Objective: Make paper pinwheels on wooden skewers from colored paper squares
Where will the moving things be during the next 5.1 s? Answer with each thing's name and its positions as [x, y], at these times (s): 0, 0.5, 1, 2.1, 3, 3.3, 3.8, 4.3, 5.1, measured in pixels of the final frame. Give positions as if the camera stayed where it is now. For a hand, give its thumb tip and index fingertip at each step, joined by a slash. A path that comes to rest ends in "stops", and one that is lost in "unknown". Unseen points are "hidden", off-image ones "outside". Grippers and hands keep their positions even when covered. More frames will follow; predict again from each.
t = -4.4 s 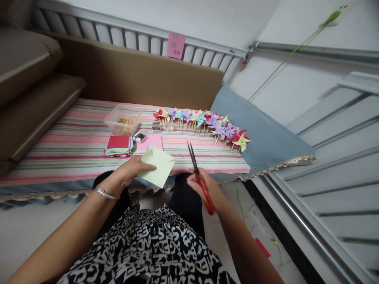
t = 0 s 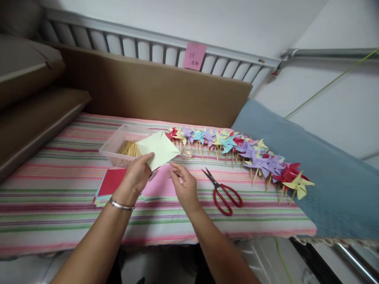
light green paper square: [158, 150] [160, 155] [158, 154] [157, 160] [166, 163] [167, 164] [168, 164] [168, 166] [171, 169]
left hand: [156, 154]/[156, 150] [162, 158]/[161, 150] [160, 157]/[158, 150] [157, 161]/[156, 155] [168, 164]/[166, 159] [169, 164]/[166, 160] [170, 164]/[168, 161] [170, 167]/[166, 161] [173, 170]/[171, 169]
right hand: [172, 172]/[169, 163] [167, 171]/[160, 167] [170, 168]/[171, 163] [169, 173]/[163, 167] [169, 169]/[169, 172] [171, 169]/[171, 171] [172, 168]/[172, 171] [176, 164]/[179, 159] [173, 168]/[176, 161]

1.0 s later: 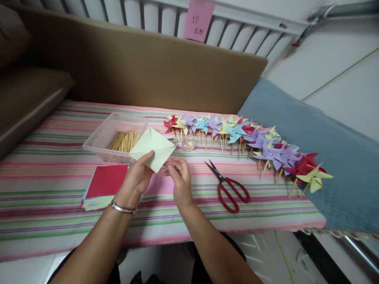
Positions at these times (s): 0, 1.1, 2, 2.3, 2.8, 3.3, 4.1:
light green paper square: [153, 148] [153, 156] [164, 159] [165, 160] [166, 160] [166, 162] [170, 166]
left hand: [157, 152]/[154, 144] [153, 156]/[152, 150] [166, 160]/[163, 153] [167, 161]/[164, 155] [169, 161]/[166, 156] [168, 163]/[164, 156] [172, 167]/[170, 165]
right hand: [169, 165]/[170, 159] [168, 170]/[160, 164] [167, 166]/[168, 169] [169, 166]/[170, 168] [171, 164]/[171, 168] [176, 160]/[179, 153] [172, 165]/[175, 156]

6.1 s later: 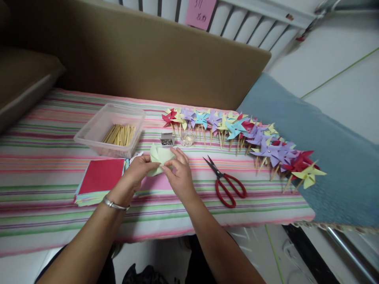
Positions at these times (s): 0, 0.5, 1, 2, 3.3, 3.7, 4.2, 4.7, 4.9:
light green paper square: [160, 159] [161, 159] [167, 169] [169, 161] [161, 159] [161, 161] [162, 162] [164, 165] [170, 175]
left hand: [163, 164]/[162, 162] [164, 164]/[162, 163] [164, 170]/[164, 169] [173, 162]/[170, 161] [165, 161]/[163, 159] [166, 163]/[164, 161] [166, 165]/[164, 164] [165, 167]/[163, 165] [168, 176]/[168, 177]
right hand: [163, 166]/[163, 167] [163, 166]/[164, 167] [172, 160]/[174, 149] [171, 160]/[176, 148] [164, 165]/[165, 166] [166, 164]/[166, 166] [167, 165]/[167, 166] [173, 160]/[173, 155] [171, 172]/[168, 159]

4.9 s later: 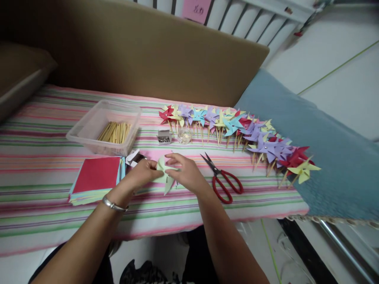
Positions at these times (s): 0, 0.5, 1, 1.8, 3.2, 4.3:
light green paper square: [166, 172] [168, 167] [161, 162] [148, 158] [151, 160] [156, 163]
left hand: [165, 174]/[164, 175] [166, 163]/[163, 155] [163, 160]/[162, 158] [150, 156]/[147, 153] [155, 160]/[154, 158] [163, 162]/[162, 159]
right hand: [168, 170]/[165, 157] [169, 166]/[168, 151] [165, 161]/[168, 148] [164, 167]/[156, 166] [163, 164]/[160, 164] [164, 163]/[164, 165]

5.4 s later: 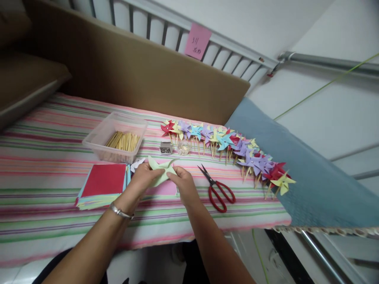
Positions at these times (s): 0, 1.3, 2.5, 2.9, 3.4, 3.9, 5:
light green paper square: [162, 170] [146, 156] [122, 145] [143, 155] [160, 161] [163, 166] [164, 166]
small metal pin: hidden hidden hidden [169, 157] [168, 165] stops
left hand: [166, 170]/[164, 167] [145, 157]/[145, 155] [129, 145]/[124, 144] [146, 155]/[143, 155] [166, 161]/[160, 162] [170, 163]/[166, 162] [170, 165]/[167, 161]

